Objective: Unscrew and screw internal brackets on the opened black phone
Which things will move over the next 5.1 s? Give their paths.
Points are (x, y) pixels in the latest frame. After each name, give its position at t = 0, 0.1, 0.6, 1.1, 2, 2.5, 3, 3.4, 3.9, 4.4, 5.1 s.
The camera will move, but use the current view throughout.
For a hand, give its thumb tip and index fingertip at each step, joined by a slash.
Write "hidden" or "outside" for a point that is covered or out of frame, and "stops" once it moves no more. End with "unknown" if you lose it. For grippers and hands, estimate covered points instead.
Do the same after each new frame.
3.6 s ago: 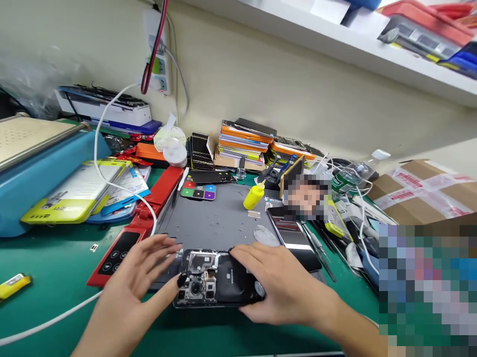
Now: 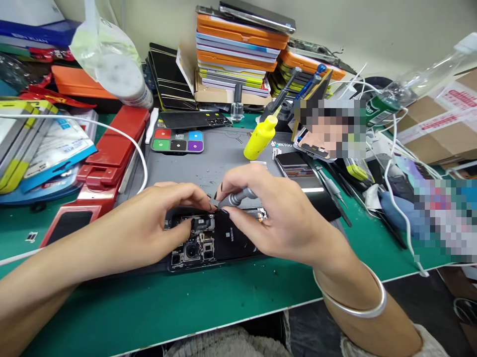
gray precision screwdriver: (234, 199) (234, 200) (212, 205) (219, 195) (240, 179) (234, 189) (211, 215) (226, 203) (218, 198) (207, 204) (210, 200)
left hand: (190, 217)/(213, 211) (189, 213)/(213, 210) (139, 169)/(151, 171) (150, 184)/(148, 194) (183, 189)/(174, 180) (184, 194)/(181, 187) (183, 200)/(189, 195) (187, 217)/(204, 206) (183, 211)/(202, 204) (142, 211)/(145, 219) (149, 235)/(146, 252)
right hand: (234, 200)/(221, 196) (231, 203)/(219, 198) (201, 183)/(201, 185) (203, 190)/(212, 193) (231, 182)/(253, 175) (232, 192)/(246, 190) (203, 214)/(205, 231) (224, 204)/(212, 207) (210, 201)/(204, 201) (204, 184)/(202, 184) (206, 199)/(198, 202)

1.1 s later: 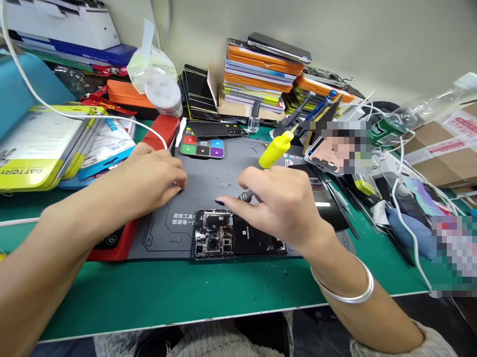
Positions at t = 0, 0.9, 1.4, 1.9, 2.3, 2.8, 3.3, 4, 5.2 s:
gray precision screwdriver: (245, 196) (268, 183) (264, 191) (240, 211) (252, 203) (245, 198) (235, 202) (238, 199) (270, 190)
left hand: (178, 183)/(173, 192) (215, 189)/(208, 181) (214, 193)/(211, 187) (212, 199)/(215, 195) (212, 214)/(225, 207) (209, 209)/(223, 205) (172, 206)/(173, 213) (173, 229)/(170, 244) unknown
right hand: (233, 191)/(238, 194) (258, 186)/(280, 180) (259, 194)/(276, 192) (232, 210)/(236, 223) (249, 204)/(243, 204) (236, 200)/(233, 200) (237, 185)/(230, 186) (234, 198)/(228, 200) (257, 189)/(262, 193)

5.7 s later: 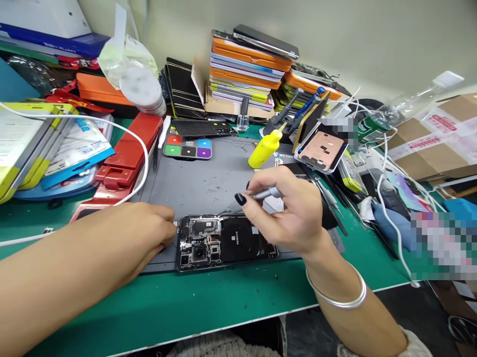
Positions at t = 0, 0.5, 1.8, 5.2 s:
gray precision screwdriver: (261, 195) (262, 201) (248, 224) (274, 206)
left hand: (154, 232)/(159, 257) (169, 222)/(179, 233) (205, 212)/(208, 216) (195, 237)/(208, 231)
right hand: (243, 192)/(250, 199) (252, 191)/(266, 197) (236, 223)/(239, 242) (265, 195)/(268, 213)

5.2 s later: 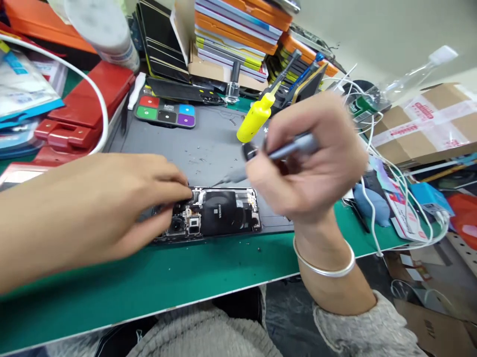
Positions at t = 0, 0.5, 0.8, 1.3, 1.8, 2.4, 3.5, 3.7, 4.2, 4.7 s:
gray precision screwdriver: (265, 161) (295, 147) (300, 140) (269, 142) (267, 143) (281, 139) (270, 143) (270, 146) (256, 155) (233, 182)
right hand: (254, 150)/(257, 167) (285, 137)/(295, 148) (293, 131)/(300, 142) (267, 143)/(267, 143) (255, 132)/(262, 132) (267, 130)/(272, 124) (274, 132)/(290, 138) (272, 135)/(288, 140) (259, 170)/(264, 149) (229, 187)/(228, 193)

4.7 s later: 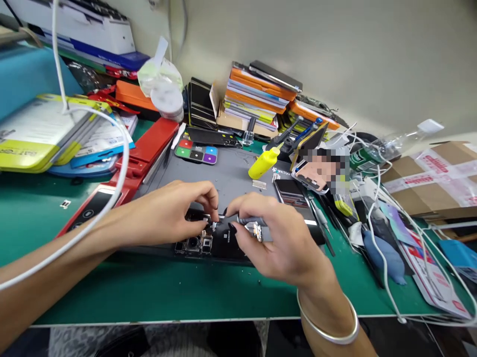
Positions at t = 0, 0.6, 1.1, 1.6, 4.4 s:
gray precision screwdriver: (239, 218) (227, 225) (221, 225) (229, 212) (272, 201)
left hand: (206, 218)/(214, 213) (202, 221)/(210, 226) (188, 247)/(203, 242) (196, 261)/(201, 246) (200, 247)/(210, 223)
right hand: (236, 221)/(235, 226) (235, 225)/(223, 227) (219, 206)/(219, 216) (220, 213)/(220, 219) (271, 193)/(273, 199)

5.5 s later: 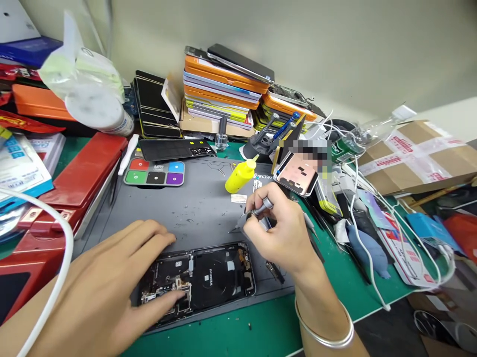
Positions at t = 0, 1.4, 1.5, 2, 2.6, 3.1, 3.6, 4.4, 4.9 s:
gray precision screwdriver: (250, 215) (226, 247) (227, 247) (227, 250) (210, 261) (182, 278) (185, 280) (186, 276) (208, 264)
left hand: (171, 275)/(173, 242) (178, 249)/(178, 260) (177, 249)/(177, 260) (174, 256)/(181, 248) (160, 278)/(192, 281) (111, 235)/(150, 205) (88, 219)/(131, 180) unknown
right hand: (252, 220)/(259, 212) (229, 252)/(243, 252) (229, 253)/(243, 255) (229, 258)/(240, 259) (216, 261)/(210, 272) (159, 270)/(167, 284) (165, 269)/(177, 287) (176, 265)/(179, 289) (203, 254)/(203, 268)

